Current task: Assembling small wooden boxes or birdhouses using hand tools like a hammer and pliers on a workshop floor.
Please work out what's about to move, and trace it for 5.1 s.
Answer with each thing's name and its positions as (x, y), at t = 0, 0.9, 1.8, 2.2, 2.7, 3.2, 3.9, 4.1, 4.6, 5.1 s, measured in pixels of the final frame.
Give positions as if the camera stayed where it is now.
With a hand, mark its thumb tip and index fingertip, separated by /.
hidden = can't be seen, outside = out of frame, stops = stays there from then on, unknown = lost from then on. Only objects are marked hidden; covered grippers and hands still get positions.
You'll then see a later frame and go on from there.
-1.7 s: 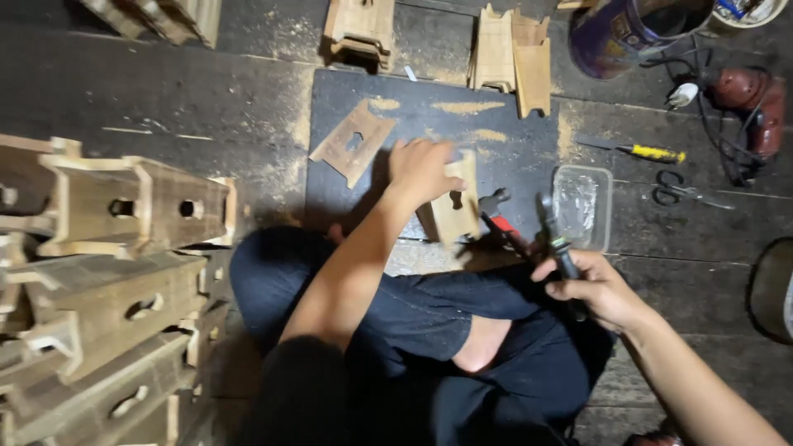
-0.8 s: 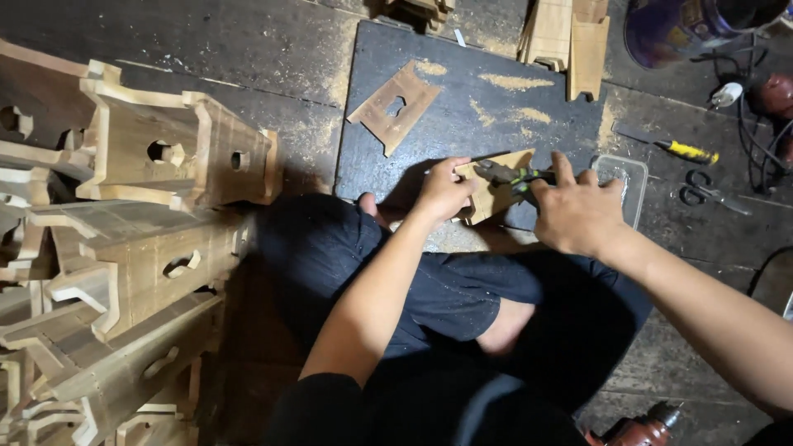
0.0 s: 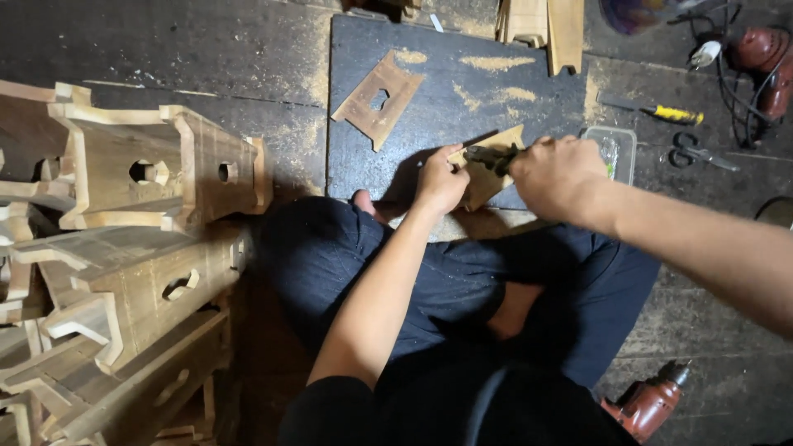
partly assembled wooden box with keyhole cutout: (486, 170) (491, 161) (492, 163) (496, 162) (495, 156) stops
green and black pliers: (506, 159) (520, 150) (513, 151) (511, 152) (515, 140) (516, 146) stops
left hand: (465, 172)/(461, 145) (467, 162)/(459, 146) (466, 165)/(459, 148) (473, 169)/(462, 148) (477, 162)/(455, 139) (478, 167)/(459, 142) (477, 168)/(465, 144) (477, 171)/(466, 145) (491, 167)/(468, 150) (481, 180)/(463, 146)
right hand: (542, 176)/(547, 182) (548, 179)/(543, 157) (543, 174)/(535, 158) (540, 174)/(534, 153) (556, 145)/(538, 120) (548, 162)/(535, 141) (544, 160)/(522, 144) (539, 157)/(523, 146) (532, 140)/(549, 132) (535, 150)/(543, 130)

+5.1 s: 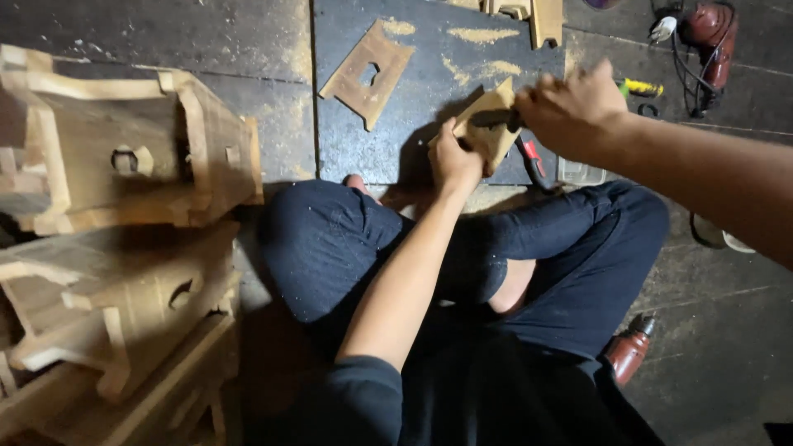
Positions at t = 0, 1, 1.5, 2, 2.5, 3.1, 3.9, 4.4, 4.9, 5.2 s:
partly assembled wooden box with keyhole cutout: (487, 128) (481, 124) (479, 125) (479, 125) (477, 124) (491, 135) (476, 138) (481, 140) (471, 145) (471, 147)
green and black pliers: (513, 118) (502, 115) (504, 114) (496, 113) (499, 106) (513, 105) (504, 122) (505, 149) (510, 135) (501, 128)
left hand: (475, 154)/(454, 120) (485, 133)/(463, 120) (479, 139)/(456, 122) (479, 145)/(458, 118) (478, 146)/(461, 115) (463, 150)/(464, 127) (457, 143)/(440, 110) (468, 134)/(440, 89) (456, 134)/(438, 101) (456, 136)/(438, 103)
right hand: (540, 118)/(546, 99) (539, 143)/(493, 102) (557, 141)/(492, 107) (541, 163)/(495, 104) (537, 121)/(491, 101) (542, 103)/(498, 106) (523, 147)/(518, 116) (507, 181)/(514, 155) (526, 177)/(522, 154) (535, 159)/(519, 137)

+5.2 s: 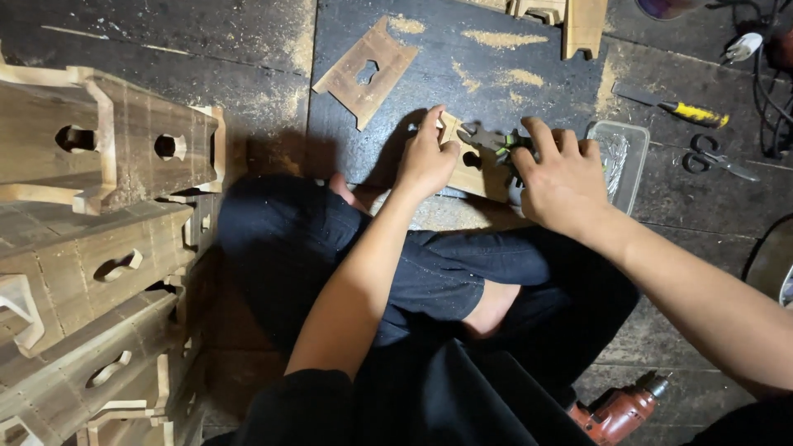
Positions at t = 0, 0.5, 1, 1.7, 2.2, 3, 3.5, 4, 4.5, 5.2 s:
partly assembled wooden box with keyhole cutout: (471, 161) (475, 155) (470, 155) (472, 155) (473, 152) (458, 157) (428, 117) (440, 127) (446, 125) (456, 129)
green and black pliers: (506, 145) (497, 136) (490, 127) (467, 124) (481, 126) (500, 177) (508, 152) (519, 164) stops
yellow-handled flat blade tool: (677, 109) (677, 109) (677, 109) (677, 109) (677, 109) (677, 109) (677, 109) (653, 110) (642, 104) (616, 92)
left hand: (454, 147)/(444, 109) (464, 157)/(441, 109) (458, 159)/(439, 111) (444, 166)/(436, 119) (454, 166)/(428, 113) (444, 154)/(443, 96) (449, 153)/(440, 90) (447, 153)/(455, 89) (443, 163)/(428, 79) (433, 166)/(450, 83)
right hand: (538, 186)/(525, 158) (523, 155)/(524, 150) (529, 138)/(529, 144) (498, 131)/(501, 110) (507, 126)/(513, 116) (497, 218)/(518, 167) (501, 184)/(513, 158) (626, 111)/(645, 74) (634, 112)/(633, 117) (503, 132)/(547, 135)

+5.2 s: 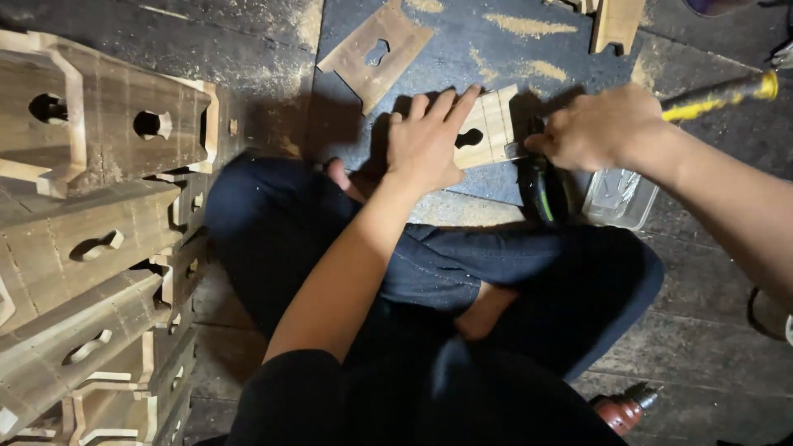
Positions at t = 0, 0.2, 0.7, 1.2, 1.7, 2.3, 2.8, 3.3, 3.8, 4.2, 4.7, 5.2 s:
partly assembled wooden box with keyhole cutout: (476, 134) (478, 134) (480, 137) (482, 135) (489, 145) (495, 163) stops
yellow-handled flat blade tool: (657, 114) (642, 99) (647, 143) (546, 160) (589, 181) (610, 206) (626, 199) (643, 184) (662, 182) (671, 164) (660, 132) (671, 130)
left hand: (447, 170)/(475, 83) (447, 171)/(474, 84) (448, 168)/(468, 86) (450, 169)/(469, 86) (502, 187)/(467, 106) (508, 101)/(507, 106) (513, 113)/(503, 122) (503, 114)/(492, 123) (511, 110)/(501, 116) (507, 108)/(498, 121) (503, 105)/(495, 116) (509, 106)/(501, 122)
right hand: (526, 145)/(572, 152) (529, 148)/(576, 160) (538, 157)/(532, 154) (535, 160)/(548, 179) (564, 174)/(560, 169) (559, 167)/(558, 181) (556, 161)/(560, 179) (550, 156)/(562, 171) (562, 155)/(579, 175) (559, 150)/(570, 167) (549, 151)/(583, 161) (549, 142)/(548, 153)

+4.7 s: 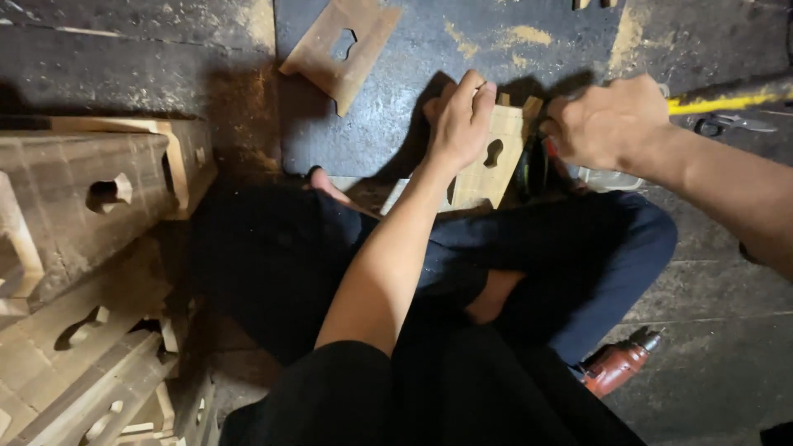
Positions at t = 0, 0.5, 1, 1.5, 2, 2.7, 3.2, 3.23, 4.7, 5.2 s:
partly assembled wooden box with keyhole cutout: (492, 152) (492, 157) (487, 152) (503, 145) (476, 111) (474, 96) (473, 90) (474, 89) (470, 81) (465, 80)
green and black pliers: (530, 161) (530, 161) (530, 161) (530, 161) (530, 161) (540, 152) (569, 144) (574, 145) (537, 138) (530, 132)
yellow-handled flat blade tool: (672, 108) (685, 107) (683, 106) (734, 247) (681, 346) stops
left hand: (493, 88)/(485, 100) (500, 89)/(492, 105) (491, 81)/(485, 90) (543, 182)/(493, 87) (473, 163)/(484, 92) (473, 141)/(483, 79) (471, 137)/(480, 72) (472, 136)/(481, 72) (481, 119)/(471, 70) (480, 118)/(475, 66)
right hand: (548, 134)/(585, 139) (548, 125)/(546, 134) (573, 136)/(604, 155) (678, 169)/(683, 171) (547, 196)/(582, 165) (525, 174)/(576, 133) (523, 184)/(536, 167) (524, 188)/(539, 169) (547, 147)/(550, 143) (535, 178)/(535, 158)

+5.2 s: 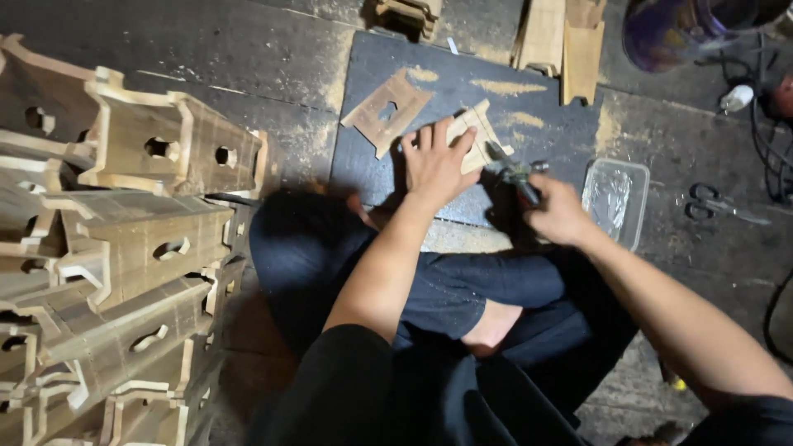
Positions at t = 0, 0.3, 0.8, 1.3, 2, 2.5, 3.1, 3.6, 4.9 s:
partly assembled wooden box with keyhole cutout: (466, 141) (472, 146) (466, 147) (470, 146) (455, 155) (465, 156) stops
green and black pliers: (515, 175) (575, 148) (526, 181) (516, 187) (560, 162) (560, 162) (560, 162) (552, 158) (558, 155)
left hand: (479, 169)/(472, 131) (475, 175)/(475, 135) (473, 179)/(472, 137) (478, 175)/(475, 137) (445, 186)/(421, 156) (448, 186)/(434, 160) (466, 191)/(477, 178) (469, 188)/(475, 172) (470, 184)/(473, 167)
right hand: (529, 217)/(527, 201) (562, 185)/(571, 172) (522, 204)/(539, 198) (515, 223)/(512, 206) (495, 189)/(500, 176) (505, 190)/(505, 184) (508, 193)/(512, 187) (571, 186)/(568, 170) (611, 203)/(610, 197)

